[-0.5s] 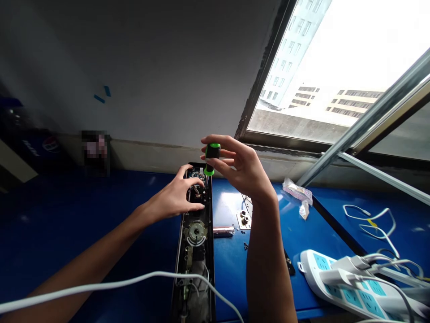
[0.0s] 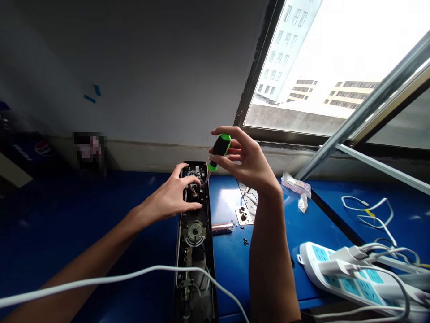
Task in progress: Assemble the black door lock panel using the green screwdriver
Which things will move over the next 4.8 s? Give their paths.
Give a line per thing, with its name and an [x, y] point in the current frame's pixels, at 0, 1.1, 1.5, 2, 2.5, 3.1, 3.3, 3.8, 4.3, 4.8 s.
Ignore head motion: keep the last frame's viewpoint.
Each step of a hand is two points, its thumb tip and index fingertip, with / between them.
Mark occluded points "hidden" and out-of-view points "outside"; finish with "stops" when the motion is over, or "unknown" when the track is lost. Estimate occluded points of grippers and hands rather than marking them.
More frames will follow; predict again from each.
green and black screwdriver: [216, 156] [245, 185] [247, 165] [237, 155] [240, 153] [200, 163] [193, 165] [186, 168] [180, 169] [180, 172]
left hand: [202, 207]/[200, 186] [228, 225]/[231, 219] [216, 220]/[220, 205] [207, 205]/[208, 202] [207, 200]/[208, 190] [187, 197]/[180, 198] [185, 201]/[176, 201] [184, 201]/[177, 201] [181, 202]/[180, 198] [180, 202]/[180, 198]
right hand: [214, 159]/[212, 136] [242, 186]/[242, 174] [244, 159]/[245, 142] [233, 148]/[239, 123] [237, 148]/[245, 119] [193, 165]/[193, 144] [187, 168]/[184, 149] [185, 172]/[169, 149] [175, 165]/[158, 145] [179, 164]/[164, 149]

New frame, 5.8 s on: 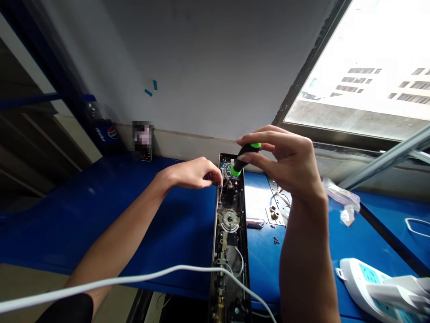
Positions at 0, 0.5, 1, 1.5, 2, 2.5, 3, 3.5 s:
left hand: [208, 183]/[223, 188] [209, 184]/[223, 188] [210, 184]/[223, 188] [210, 184]/[223, 188] [210, 184]/[222, 188] [211, 184]/[222, 188] [213, 189]/[221, 185] [220, 189]/[222, 186]
right hand: [242, 155]/[237, 139] [242, 151]/[232, 129] [244, 150]/[231, 128] [238, 154]/[232, 136] [239, 154]/[229, 134] [239, 155]/[225, 129] [240, 158]/[225, 134] [236, 165]/[230, 148]

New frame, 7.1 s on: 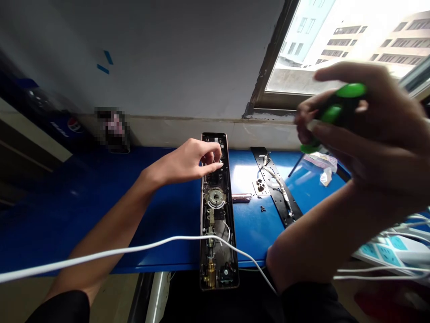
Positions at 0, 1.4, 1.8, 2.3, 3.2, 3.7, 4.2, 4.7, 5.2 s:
green and black screwdriver: [326, 126] [279, 137] [274, 120] [271, 119] [230, 129] [212, 138] [209, 138] [207, 139] [210, 140]
left hand: [221, 167]/[218, 166] [230, 177]/[234, 171] [227, 178]/[227, 177] [229, 178]/[224, 177] [208, 173]/[208, 173] [206, 171]/[202, 175] [204, 172]/[202, 176] [204, 172]/[202, 176] [204, 165]/[201, 170]
right hand: [302, 133]/[304, 90] [268, 139]/[272, 125] [262, 125]/[271, 99] [254, 127]/[267, 95] [226, 139]/[216, 105] [211, 146]/[194, 123] [209, 146]/[190, 124] [206, 148]/[188, 126] [205, 138]/[189, 122]

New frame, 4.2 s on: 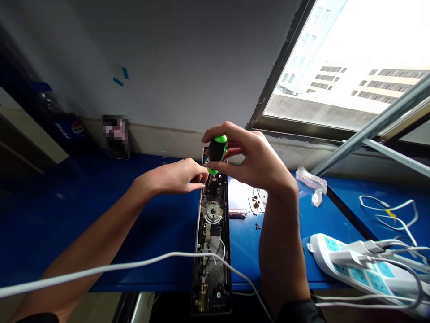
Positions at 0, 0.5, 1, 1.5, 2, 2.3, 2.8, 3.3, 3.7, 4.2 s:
green and black screwdriver: [216, 157] [213, 158] [218, 160] [220, 156] [218, 161] [215, 157] [222, 164] [228, 172] [222, 168] [222, 163]
left hand: [205, 186]/[201, 189] [204, 186]/[202, 189] [205, 179]/[201, 183] [204, 172]/[201, 176] [202, 188]/[207, 185] stops
right hand: [214, 164]/[200, 143] [212, 166]/[197, 145] [213, 158]/[200, 142] [223, 151]/[208, 131] [221, 155]/[198, 138] [217, 148]/[198, 128] [227, 156]/[211, 136] [227, 165]/[220, 145] [228, 159]/[216, 140] [227, 159]/[215, 135]

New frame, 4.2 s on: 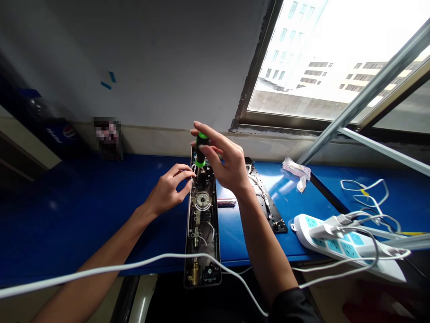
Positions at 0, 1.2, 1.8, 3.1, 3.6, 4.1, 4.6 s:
green and black screwdriver: [201, 152] [197, 156] [236, 148] [243, 165] [243, 155] [242, 155] [234, 149]
left hand: [192, 180]/[197, 177] [193, 185]/[195, 172] [201, 188]/[207, 179] [206, 197]/[216, 185] [202, 191]/[208, 184] [204, 190]/[204, 188] [204, 189]/[204, 189]
right hand: [204, 148]/[192, 128] [199, 157]/[184, 135] [231, 150]/[241, 117] [237, 163]/[238, 145] [241, 147]/[257, 133] [241, 147]/[257, 131] [226, 157]/[256, 120]

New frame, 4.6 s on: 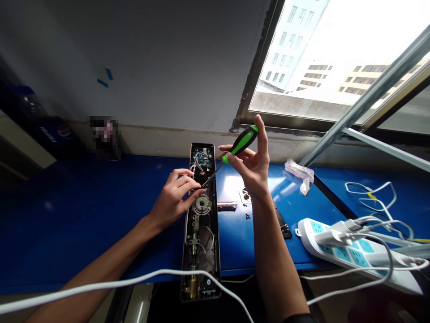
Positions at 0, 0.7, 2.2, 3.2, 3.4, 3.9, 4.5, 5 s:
green and black screwdriver: [235, 148] [216, 145] [219, 150] [220, 154] [217, 154] [221, 154] [216, 154] [220, 156]
left hand: [203, 191]/[202, 190] [208, 198]/[210, 180] [207, 195]/[208, 178] [208, 197]/[209, 177] [207, 197]/[209, 177] [208, 197]/[209, 177] [208, 198]/[208, 177] [209, 199]/[207, 173]
right hand: [226, 156]/[259, 117] [212, 159]/[221, 119] [224, 148]/[217, 123] [225, 146]/[216, 126] [222, 148]/[214, 127] [221, 147]/[216, 130] [221, 148]/[210, 127] [214, 150]/[212, 133]

